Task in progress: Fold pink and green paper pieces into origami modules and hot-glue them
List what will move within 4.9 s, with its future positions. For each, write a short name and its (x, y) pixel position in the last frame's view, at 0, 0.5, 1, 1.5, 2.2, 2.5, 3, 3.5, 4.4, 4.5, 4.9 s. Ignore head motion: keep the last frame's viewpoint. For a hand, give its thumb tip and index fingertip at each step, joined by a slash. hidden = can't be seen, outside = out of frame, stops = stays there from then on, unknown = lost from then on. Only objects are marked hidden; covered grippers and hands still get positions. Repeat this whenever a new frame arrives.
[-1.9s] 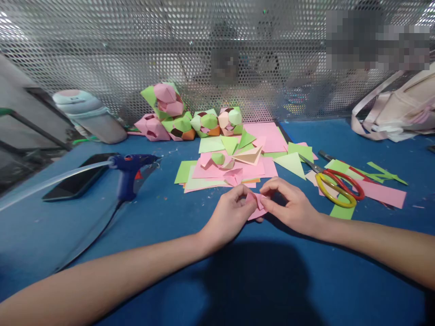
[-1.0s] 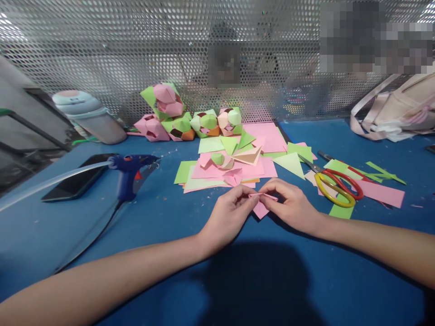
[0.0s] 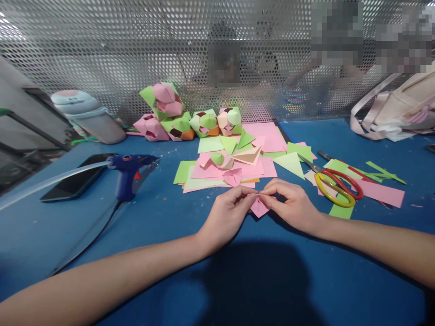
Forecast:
pink folded paper module: (259, 206) (258, 203) (258, 202) (258, 205) (259, 208) (260, 213) (262, 216) (262, 214) (258, 211) (258, 211) (256, 204)
left hand: (257, 195)/(261, 197) (254, 193)/(257, 197) (255, 192)/(255, 199) (258, 192)/(264, 196) (257, 195)/(259, 202) (258, 201)/(259, 207) (259, 203)/(261, 208) (258, 206)/(258, 208) (254, 207)/(253, 207) (253, 207)/(253, 207) (254, 202)/(252, 201)
right hand: (264, 196)/(262, 202) (262, 198)/(261, 195) (262, 196)/(259, 188) (265, 195)/(266, 203) (264, 197)/(266, 204) (264, 199)/(266, 206) (264, 200)/(265, 205) (265, 198)/(265, 204) (262, 203)/(264, 211) (261, 203)/(264, 211) (259, 202)/(260, 200)

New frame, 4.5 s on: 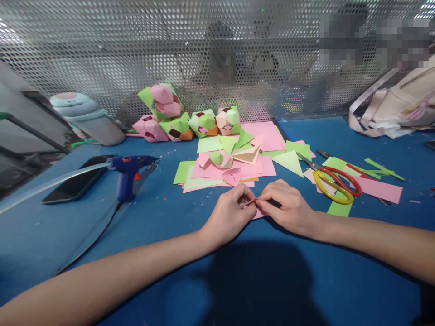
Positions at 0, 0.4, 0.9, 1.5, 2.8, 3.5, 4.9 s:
pink folded paper module: (257, 209) (255, 202) (254, 204) (258, 194) (260, 207) (261, 208) (257, 204)
left hand: (252, 205)/(252, 205) (254, 201)/(251, 199) (252, 199)/(249, 196) (256, 192)/(252, 198) (258, 196)/(260, 203) (258, 197)/(262, 203) (257, 197)/(257, 205)
right hand: (260, 201)/(263, 209) (258, 201)/(259, 198) (260, 196)/(266, 205) (265, 189)/(271, 197) (262, 194)/(259, 198) (263, 194)/(264, 199) (261, 195)/(268, 204)

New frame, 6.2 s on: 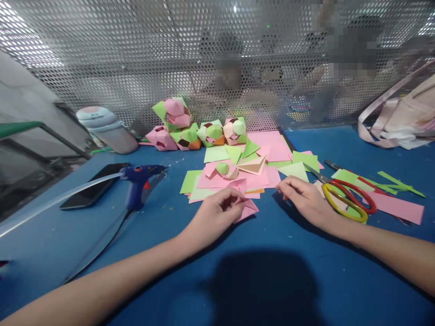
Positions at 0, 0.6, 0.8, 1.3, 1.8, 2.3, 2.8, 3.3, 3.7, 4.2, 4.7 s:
pink folded paper module: (247, 208) (261, 213) (260, 218) (261, 213) (262, 207) (267, 201) (265, 199) (265, 199) (266, 209) (267, 208) (268, 193)
pink folded paper module: (238, 186) (238, 186) (238, 186) (237, 185) (252, 202) (251, 202) (251, 200) (253, 200) (254, 203) (254, 204) (251, 196)
left hand: (243, 206)/(245, 205) (249, 200)/(250, 192) (239, 189)/(238, 178) (241, 190)/(246, 188) (256, 199)/(257, 198) (252, 200)/(253, 198) (254, 199)/(253, 196) (256, 192)/(259, 189) (264, 201)/(263, 202) (264, 200)/(262, 203) (252, 190)/(251, 188)
right hand: (282, 185)/(279, 193) (267, 205)/(263, 209) (266, 206)/(263, 210) (268, 203)/(264, 208) (266, 199)/(270, 207) (269, 192)/(270, 199) (266, 191)/(269, 197) (268, 191)/(272, 199) (262, 199)/(262, 198) (264, 194)/(264, 203) (270, 184)/(267, 188)

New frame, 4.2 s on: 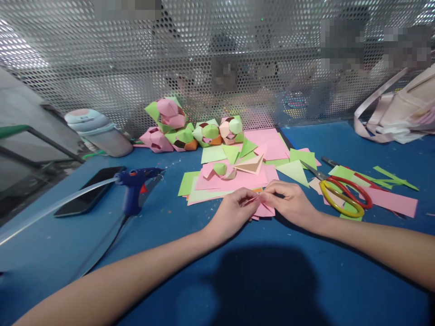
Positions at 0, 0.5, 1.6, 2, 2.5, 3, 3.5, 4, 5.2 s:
pink folded paper module: (266, 208) (267, 193) (269, 182) (263, 197) (260, 197) (260, 197) (259, 201) (255, 193) (258, 191)
pink folded paper module: (253, 205) (250, 196) (249, 196) (255, 203) (252, 201) (252, 198) (252, 199) (248, 194) (254, 200)
left hand: (262, 200)/(260, 203) (250, 191)/(250, 189) (251, 192)/(247, 193) (256, 200)/(250, 198) (254, 197)/(252, 194) (256, 197)/(255, 193) (257, 196)/(252, 195) (251, 197)/(253, 192) (253, 192)/(253, 196)
right hand: (263, 194)/(263, 203) (268, 183)/(265, 187) (273, 179)/(272, 178) (265, 191)/(263, 193) (263, 197)/(262, 193) (264, 192)/(264, 195) (263, 193)/(263, 195) (265, 186)/(263, 192) (266, 186)/(269, 188)

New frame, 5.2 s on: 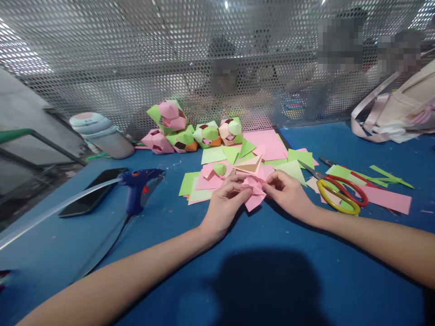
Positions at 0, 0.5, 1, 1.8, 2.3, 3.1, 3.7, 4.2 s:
pink folded paper module: (256, 189) (259, 195) (261, 189) (260, 200) (257, 199) (258, 205) stops
pink folded paper module: (252, 198) (251, 198) (249, 190) (253, 195) (249, 196) (251, 199) stops
left hand: (251, 190)/(251, 194) (254, 193)/(254, 192) (244, 185)/(250, 186) (259, 198)/(257, 190) (254, 194)/(250, 192) (257, 195)/(254, 197) (256, 197)/(251, 200) (255, 197)/(253, 200)
right hand: (264, 185)/(268, 187) (264, 188)/(265, 188) (266, 184)/(267, 186) (264, 189)/(263, 192) (259, 194)/(260, 192) (261, 194)/(261, 196) (262, 194)/(263, 198) (260, 197)/(263, 204)

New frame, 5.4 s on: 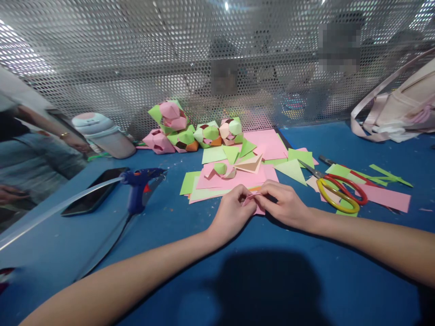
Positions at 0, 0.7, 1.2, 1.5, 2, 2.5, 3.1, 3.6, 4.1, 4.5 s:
pink folded paper module: (260, 206) (260, 205) (256, 197) (259, 201) (258, 197) (258, 202) stops
left hand: (253, 201)/(251, 203) (257, 193)/(258, 194) (251, 190)/(246, 194) (256, 194)/(256, 189) (254, 190)/(258, 189) (255, 190)/(260, 189) (258, 195)/(259, 190) (252, 198)/(255, 196) stops
right hand: (259, 196)/(259, 204) (260, 193)/(260, 199) (259, 191)/(262, 195) (261, 193)/(259, 197) (261, 189)/(262, 193) (260, 193)/(258, 197) (262, 192)/(262, 197) (256, 199)/(254, 194) (259, 195)/(258, 201) (255, 198)/(257, 199)

